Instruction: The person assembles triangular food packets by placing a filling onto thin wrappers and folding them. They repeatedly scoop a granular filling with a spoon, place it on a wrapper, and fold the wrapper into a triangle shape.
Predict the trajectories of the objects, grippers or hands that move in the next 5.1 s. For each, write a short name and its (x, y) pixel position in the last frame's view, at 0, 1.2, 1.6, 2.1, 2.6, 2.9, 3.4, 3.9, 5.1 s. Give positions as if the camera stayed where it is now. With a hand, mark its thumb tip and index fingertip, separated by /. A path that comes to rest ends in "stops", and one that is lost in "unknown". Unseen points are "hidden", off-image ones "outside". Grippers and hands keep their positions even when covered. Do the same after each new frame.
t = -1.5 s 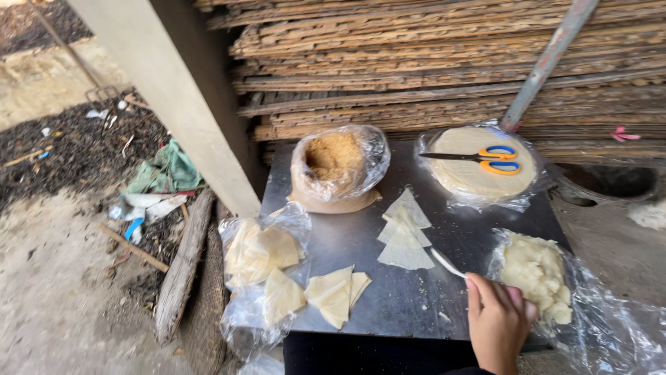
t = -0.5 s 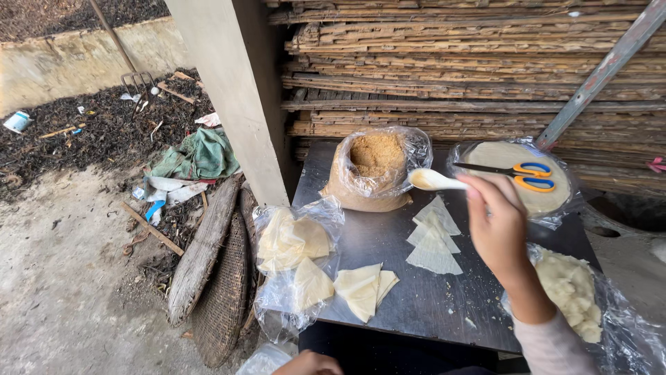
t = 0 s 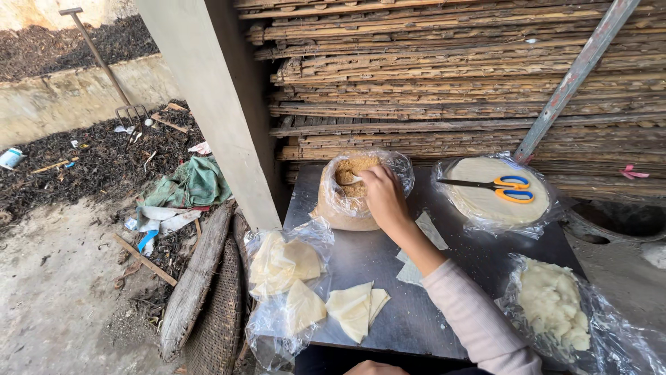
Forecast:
white plastic spoon: (351, 178) (485, 305) (502, 318) (467, 325) (429, 327) (427, 325) (436, 323) (437, 326) (479, 312)
thin triangular wrapper: (410, 272) (433, 269) (442, 267) (419, 316) (415, 314) (416, 312) (416, 315) (415, 312) (417, 321)
left hand: outside (409, 281)/(415, 272) (423, 274)/(426, 263) (396, 331)/(398, 320) (399, 338)/(397, 332) (411, 348)/(408, 325) (417, 347)/(411, 320) (427, 352)/(425, 320) (401, 338)/(396, 330)
right hand: (373, 183)/(362, 171) (514, 323)/(510, 309) (531, 341)/(527, 327) (503, 344)/(497, 330) (460, 342)/(454, 328) (457, 342)/(452, 327) (467, 340)/(460, 326) (470, 342)/(464, 328) (493, 340)/(498, 324)

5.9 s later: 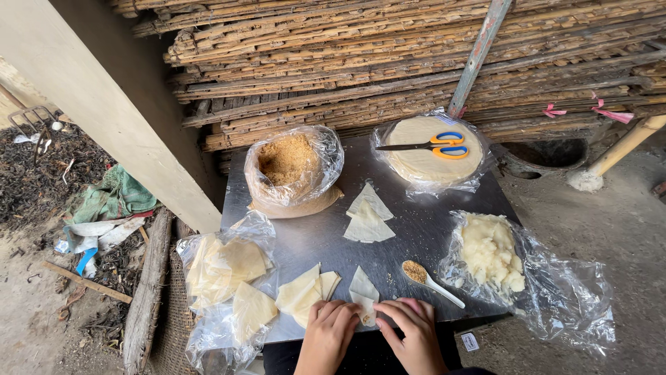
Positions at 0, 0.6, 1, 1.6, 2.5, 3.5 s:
thin triangular wrapper: (363, 295) (363, 294) (360, 285) (360, 283) (360, 279) (358, 275)
left hand: (356, 320)/(356, 310) (360, 324)/(358, 317) (357, 305)/(354, 300) (356, 305)/(357, 299) (356, 300)/(354, 288) (354, 293)/(351, 276)
right hand: (377, 321)/(377, 303) (374, 326)/(374, 304) (364, 306)/(365, 300) (364, 306)/(364, 294) (365, 300)/(362, 287) (362, 293)/(359, 278)

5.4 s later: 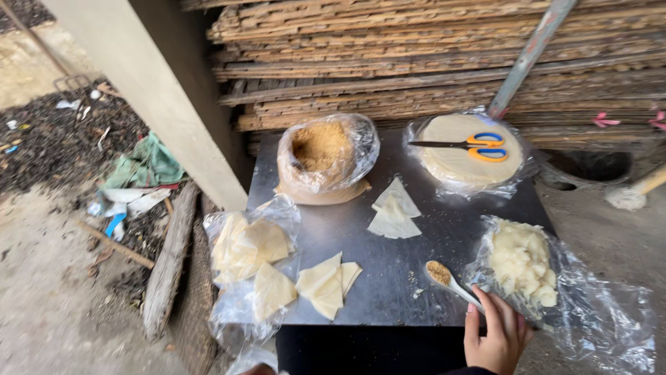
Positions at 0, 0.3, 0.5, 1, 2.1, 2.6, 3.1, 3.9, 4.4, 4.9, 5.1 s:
white plastic spoon: (451, 283) (447, 283) (443, 284) (448, 282) (471, 297) (408, 309) (405, 306) (449, 274) (458, 276) stops
thin triangular wrapper: (393, 222) (393, 222) (393, 222) (393, 222) (413, 269) (392, 302) stops
right hand: (469, 307)/(475, 289) (465, 308)/(469, 295) (462, 306)/(470, 293) (465, 300)/(467, 287) (496, 311)/(493, 308) (430, 313)/(430, 307) (428, 314)/(430, 306) (467, 292)/(474, 283) (414, 335)/(421, 323) (410, 335)/(417, 328) (408, 335)/(416, 321)

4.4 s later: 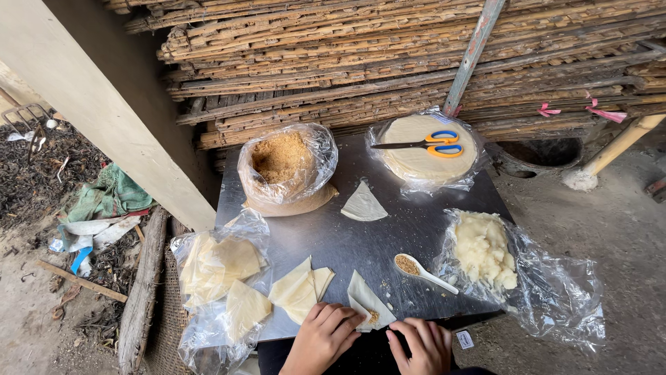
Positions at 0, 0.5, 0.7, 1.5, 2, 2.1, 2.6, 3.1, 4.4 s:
thin triangular wrapper: (367, 301) (368, 302) (366, 299) (358, 293) (358, 288) (358, 288) (358, 285) (358, 282) hidden
left hand: (357, 336)/(360, 318) (357, 333)/(360, 318) (359, 329)/(358, 319) (355, 316)/(352, 311) (358, 314)/(355, 304) (358, 309)/(356, 304) (354, 306)/(355, 296) (354, 302)/(353, 290) (354, 289)/(352, 276)
right hand: (389, 335)/(395, 322) (384, 335)/(390, 327) (382, 335)/(388, 320) (364, 315)/(365, 306) (364, 302)/(364, 296) (365, 307)/(364, 298) (363, 308)/(362, 293) (367, 302)/(363, 286) (366, 288)/(360, 273)

